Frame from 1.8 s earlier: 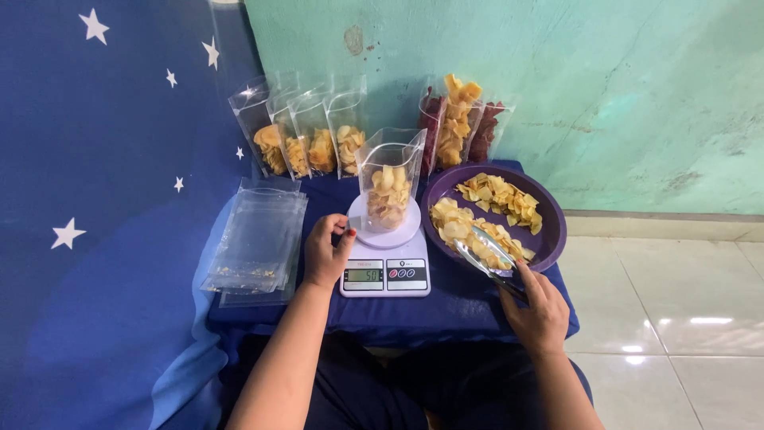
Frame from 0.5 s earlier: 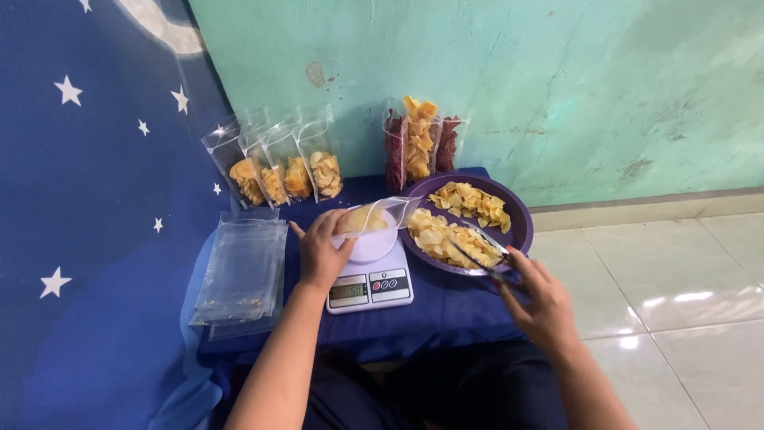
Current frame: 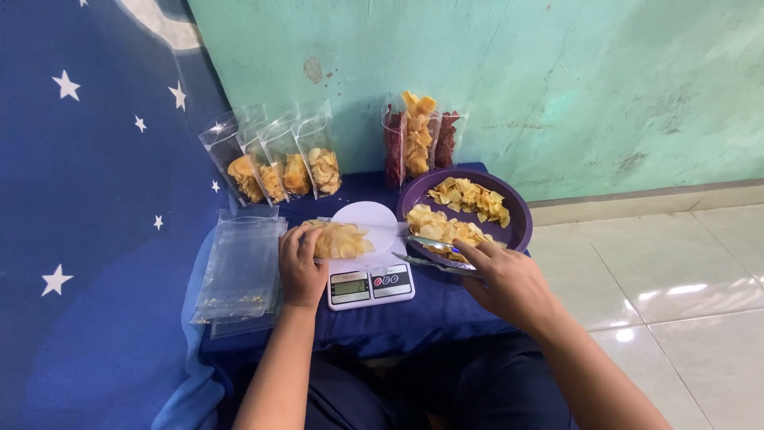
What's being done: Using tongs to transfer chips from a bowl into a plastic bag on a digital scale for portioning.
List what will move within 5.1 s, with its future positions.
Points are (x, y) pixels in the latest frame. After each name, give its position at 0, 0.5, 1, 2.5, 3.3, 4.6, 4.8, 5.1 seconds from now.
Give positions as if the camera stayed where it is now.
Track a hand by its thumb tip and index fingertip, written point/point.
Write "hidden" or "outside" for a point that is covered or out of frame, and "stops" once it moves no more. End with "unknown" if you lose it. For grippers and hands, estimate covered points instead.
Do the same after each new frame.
clear zip pouch of pale chips: (352, 240) (354, 240) (357, 241) (404, 225) (348, 192) (357, 202) stops
metal tongs: (442, 257) (402, 245) (398, 243) (477, 236) (528, 254) (490, 255) stops
left hand: (318, 246)/(324, 227) (319, 245)/(330, 228) (323, 247)/(336, 227) (358, 222)/(378, 210) (366, 235)/(347, 219) (301, 249)/(319, 237) (298, 249)/(318, 239) (306, 246)/(319, 238)
right hand: (466, 277)/(453, 244) (426, 271)/(423, 238) (429, 261)/(420, 228) (504, 256)/(496, 233) (550, 273)/(546, 250) (492, 276)/(509, 248) stops

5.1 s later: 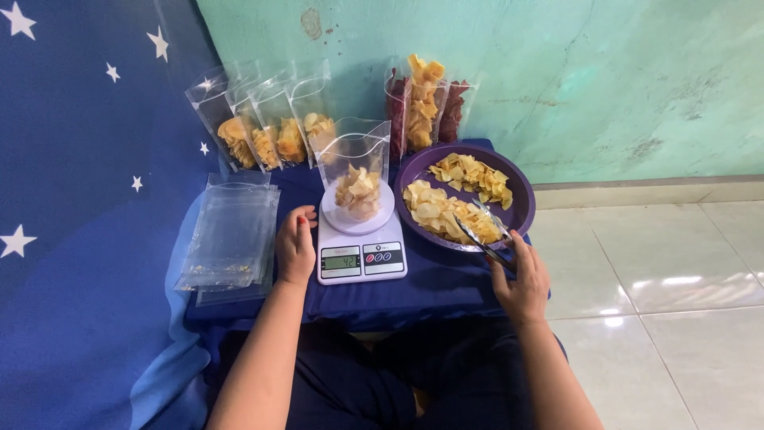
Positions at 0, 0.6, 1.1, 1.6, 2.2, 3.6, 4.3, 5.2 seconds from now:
clear zip pouch of pale chips: (356, 174) (359, 176) (371, 205) (388, 217) (395, 211) (379, 173) (357, 185) (357, 182)
metal tongs: (487, 238) (489, 241) (463, 214) (439, 224) (433, 218) (510, 209) (510, 234) (501, 234)
left hand: (299, 217)/(314, 210) (379, 208)/(353, 173) (362, 221)/(364, 192) (362, 224)/(371, 202) (365, 221)/(373, 193) (365, 201)/(358, 173) (356, 208)/(334, 181) (355, 217)/(327, 178)
right hand: (487, 258)/(511, 233) (490, 262)/(510, 234) (510, 238)/(496, 200) (474, 231)/(461, 210) (479, 224)/(464, 208) (541, 233)/(540, 207) (532, 261)/(535, 234) (501, 264)/(518, 234)

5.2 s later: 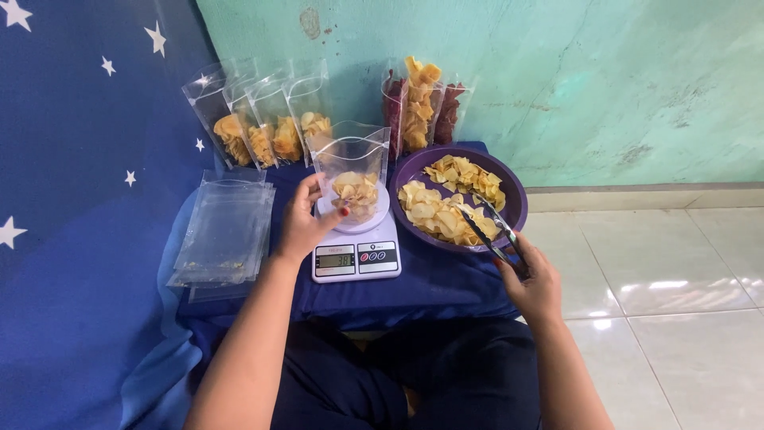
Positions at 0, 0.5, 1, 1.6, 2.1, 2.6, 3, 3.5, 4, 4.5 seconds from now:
metal tongs: (494, 233) (505, 228) (497, 225) (510, 233) (503, 230) (501, 221) (486, 254) (490, 256) (487, 204) (421, 142)
single pale chip: hidden hidden hidden hidden hidden hidden hidden hidden (446, 186) (325, 295)
left hand: (351, 214)/(324, 175) (311, 223)/(297, 202) (305, 227)/(301, 218) (302, 224)/(300, 219) (302, 224)/(301, 220) stops
right hand: (493, 263)/(511, 233) (528, 257)/(535, 233) (514, 247)/(521, 227) (529, 261)/(542, 237) (526, 251)/(529, 233) (527, 246)/(522, 210) (508, 283)/(518, 249) (512, 283)/(518, 266) (514, 237)/(517, 209) (455, 172)/(449, 138)

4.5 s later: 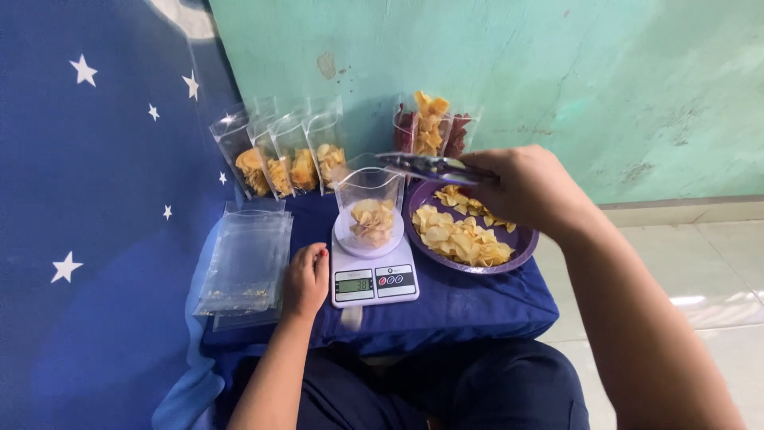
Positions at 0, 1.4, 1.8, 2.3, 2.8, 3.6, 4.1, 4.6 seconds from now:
metal tongs: (436, 168) (501, 252) (497, 250) (505, 247) (508, 248) (510, 230) (489, 196) (508, 242)
single pale chip: (351, 318) hidden (372, 147) hidden hidden hidden hidden hidden
left hand: (326, 252)/(325, 248) (395, 330)/(390, 339) (366, 155)/(365, 152) (364, 183)/(337, 142) (357, 232)/(344, 211) (330, 232)/(325, 216) (331, 258)/(325, 244) (328, 253)/(322, 243)
right hand: (469, 195)/(461, 164) (522, 280)/(527, 251) (523, 278)/(527, 251) (528, 271)/(531, 246) (531, 268)/(529, 246) (529, 255)/(529, 229) (508, 224)/(509, 195) (531, 260)/(536, 236)

